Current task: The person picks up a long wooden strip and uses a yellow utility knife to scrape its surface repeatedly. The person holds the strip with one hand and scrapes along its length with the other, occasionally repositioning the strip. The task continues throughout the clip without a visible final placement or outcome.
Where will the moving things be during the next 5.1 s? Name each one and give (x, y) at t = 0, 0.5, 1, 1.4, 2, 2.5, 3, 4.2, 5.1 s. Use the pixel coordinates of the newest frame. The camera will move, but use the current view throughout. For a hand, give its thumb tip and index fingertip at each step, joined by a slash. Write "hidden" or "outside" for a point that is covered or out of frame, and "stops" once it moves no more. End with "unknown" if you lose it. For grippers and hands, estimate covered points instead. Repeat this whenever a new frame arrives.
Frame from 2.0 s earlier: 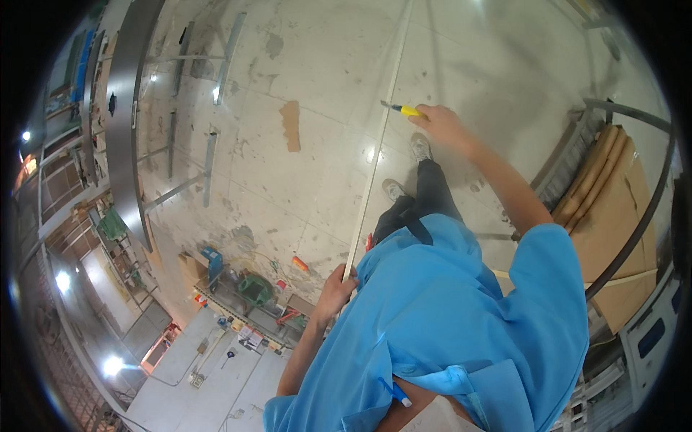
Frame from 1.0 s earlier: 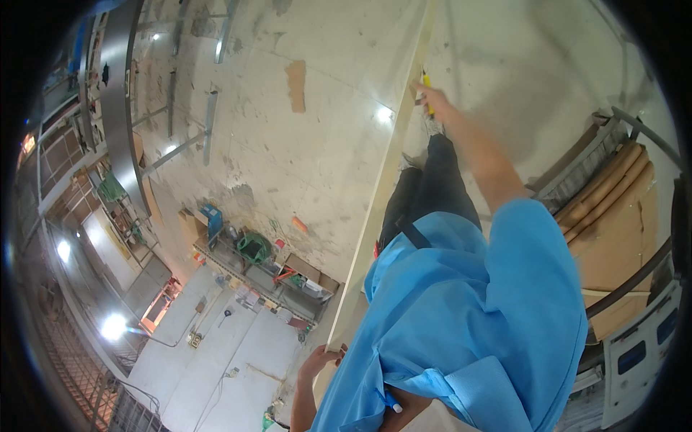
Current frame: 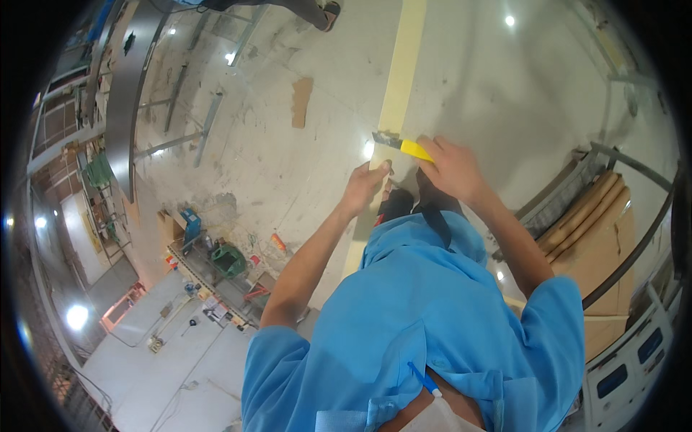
yellow utility knife: (411, 148) (436, 73) (394, 134) (413, 101) (459, 52) (496, 12) (435, 92) (484, 61) outside
long pale wooden strip: (391, 124) (392, 116) (368, 115) (382, 104) (397, 87) (406, 78) (396, 133) (426, 110) (459, 84)
left hand: (387, 162)/(389, 174) (388, 149)/(389, 160) (367, 141)/(355, 138) (362, 153)/(354, 145) (353, 179)/(346, 170) (341, 204)/(335, 196) (357, 211)/(359, 210) (358, 237)/(359, 231) (343, 266)/(343, 259)
right hand: (421, 158)/(424, 144) (444, 87)/(449, 67) (407, 147)/(409, 127) (423, 118)/(426, 99) (469, 67)/(472, 47) (508, 33)/(511, 14) (454, 106)/(449, 73) (500, 80)/(498, 60) outside

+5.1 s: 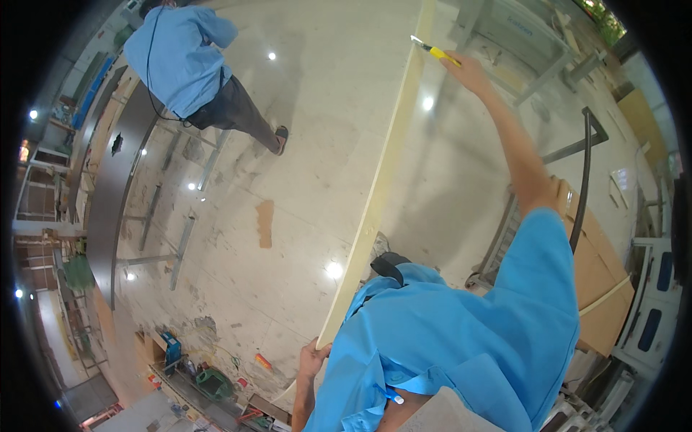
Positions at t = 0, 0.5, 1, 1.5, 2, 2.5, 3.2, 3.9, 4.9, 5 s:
yellow utility knife: (436, 52) (437, 67) (430, 38) (395, 119) (383, 166) (408, 76) outside outside (542, 337) (568, 358)
long pale wooden strip: (387, 167) (380, 177) (377, 166) (373, 104) (363, 98) (369, 67) (380, 54) (397, 67) (557, 294) (550, 331)
left hand: (332, 345)/(330, 340) (320, 329)/(315, 322) (344, 296)/(329, 276) (356, 200)/(343, 192) (348, 198)/(338, 193) (345, 207)/(335, 198) (354, 211)/(345, 201) (359, 232)/(356, 224) (410, 278)/(414, 264) (391, 302)/(394, 289)
right hand: (442, 59)/(444, 52) (413, 61)/(413, 70) (408, 25)/(398, 34) (398, 131)/(400, 108) (395, 171)/(392, 147) (414, 92)/(411, 71) outside outside (533, 331)/(528, 320) (561, 347)/(556, 339)

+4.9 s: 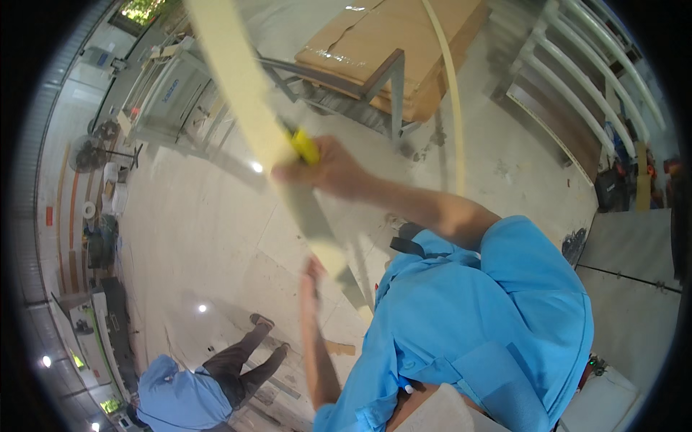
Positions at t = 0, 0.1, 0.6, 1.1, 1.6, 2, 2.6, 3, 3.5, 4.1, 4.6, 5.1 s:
yellow utility knife: (302, 145) (342, 81) (472, 27) (465, 135) (468, 138) (487, 123) (461, 146) (450, 131) (450, 104) (309, 349) (304, 356) (345, 323)
long pale wooden strip: (265, 135) (320, 119) (398, 73) (405, 51) (408, 71) stops
long pale wooden strip: (452, 86) (452, 86) (452, 86) (450, 79) (452, 89) (475, 91) (453, 175) (433, 155) (399, 148) (286, 295) (300, 337) (373, 350)
left hand: (299, 266)/(308, 250) (339, 276)/(342, 265) (413, 125)/(415, 136) (410, 32)/(406, 41) (462, 165)/(454, 166) (489, 194)/(468, 188) (466, 300)/(461, 295) (445, 348)/(432, 342) (456, 334)/(439, 335) (458, 343)/(444, 347) (469, 376)/(456, 381) (505, 363)/(497, 366)
right hand: (275, 174)/(277, 174) (308, 112)/(311, 118) (454, 24)/(450, 28) (460, 134)/(465, 135) (463, 139)/(465, 142) (479, 128)/(481, 131) (450, 144)/(449, 150) (440, 125)/(430, 131) (437, 90)/(402, 103) (304, 378)/(284, 366) (297, 371)/(295, 369) (341, 333)/(349, 333)

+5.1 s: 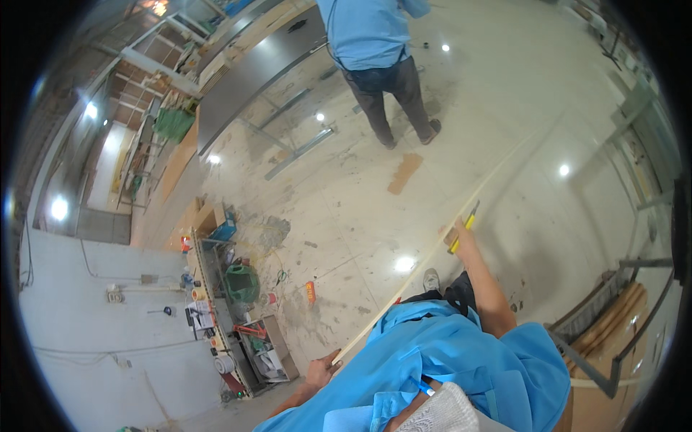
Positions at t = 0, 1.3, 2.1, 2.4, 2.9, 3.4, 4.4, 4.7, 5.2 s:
yellow utility knife: (466, 227) (470, 297) (485, 280) (492, 259) (503, 231) (502, 214) (450, 232) (458, 245) (450, 284)
long pale wooden strip: (438, 248) (485, 231) (497, 234) (500, 225) (483, 237) (466, 234) (419, 255) (428, 261) (444, 252)
left hand: (342, 364)/(340, 353) (461, 241)/(461, 259) (478, 239)/(471, 258) (468, 243)/(462, 261) (449, 251)/(440, 271) (403, 273)/(397, 295) (409, 248)/(407, 262) (427, 252)/(425, 268) (441, 245)/(439, 261)
right hand: (458, 218)/(452, 223) (471, 305)/(475, 294) (485, 291)/(490, 281) (492, 269)/(495, 262) (503, 239)/(504, 234) (503, 220)/(503, 217) (436, 241)/(436, 247) (454, 252)/(451, 259) (451, 295)/(456, 286)

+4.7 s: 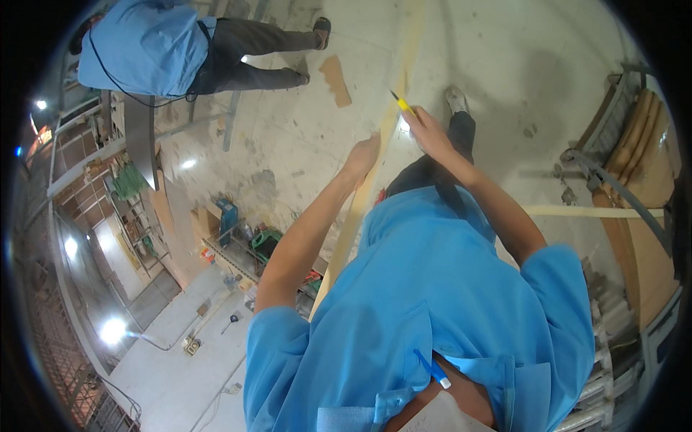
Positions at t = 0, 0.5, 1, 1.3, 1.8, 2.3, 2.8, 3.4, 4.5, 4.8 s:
yellow utility knife: (404, 106) (413, 160) (411, 158) (417, 145) (431, 77) (428, 58) (419, 41) (376, 73) (406, 164) (411, 145)
long pale wooden strip: (383, 140) (389, 125) (391, 122) (395, 123) (394, 131) (394, 133) (395, 134) (370, 120) (386, 130) (389, 128)
left hand: (375, 132)/(385, 150) (380, 118)/(389, 138) (385, 119)/(394, 140) (383, 121)/(391, 142) (375, 155)/(379, 182) (350, 242)/(358, 263) (346, 286)/(355, 299) (341, 217)/(351, 224) (375, 139)/(385, 155) (376, 144)/(383, 165)
right hand: (403, 117)/(407, 124) (420, 174)/(423, 159) (420, 169)/(423, 154) (424, 155)/(427, 142) (436, 85)/(440, 82) (429, 62)/(433, 65) (406, 49)/(413, 59) (369, 92)/(374, 95) (419, 173)/(421, 164) (421, 153)/(427, 151)

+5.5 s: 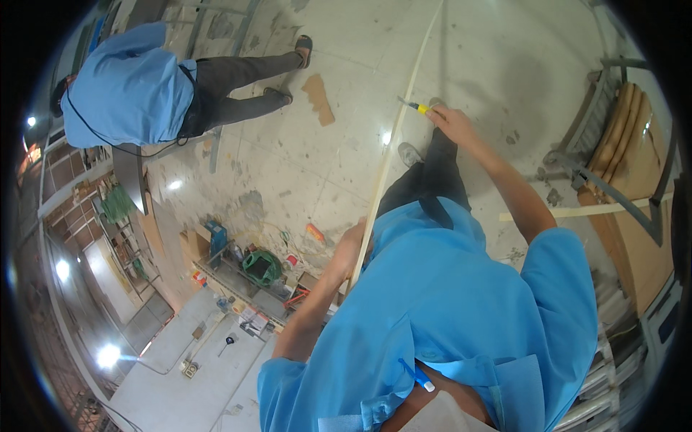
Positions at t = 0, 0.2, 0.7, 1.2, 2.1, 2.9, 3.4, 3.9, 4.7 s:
yellow utility knife: (422, 109) (429, 105) (407, 98) (397, 79) (358, 39) (333, 158) (390, 168) (417, 77) hidden
long pale wooden strip: (389, 151) (398, 145) (375, 152) (363, 151) (341, 106) (310, 102) (351, 95) (373, 58) outside
left hand: (362, 218)/(368, 241) (359, 238)/(363, 261) (337, 255)/(343, 275) (333, 256)/(342, 263) (342, 212)/(351, 222) (309, 155)/(334, 160) (335, 123)/(356, 148) (349, 136)/(367, 165) (362, 162)/(378, 186)
right hand: (429, 114)/(433, 114) (433, 109)/(437, 110) (413, 98)/(419, 104) (382, 92)/(389, 95) (339, 69)/(345, 68) (333, 180)/(336, 150) (403, 181)/(406, 160) (424, 97)/(432, 68) unknown

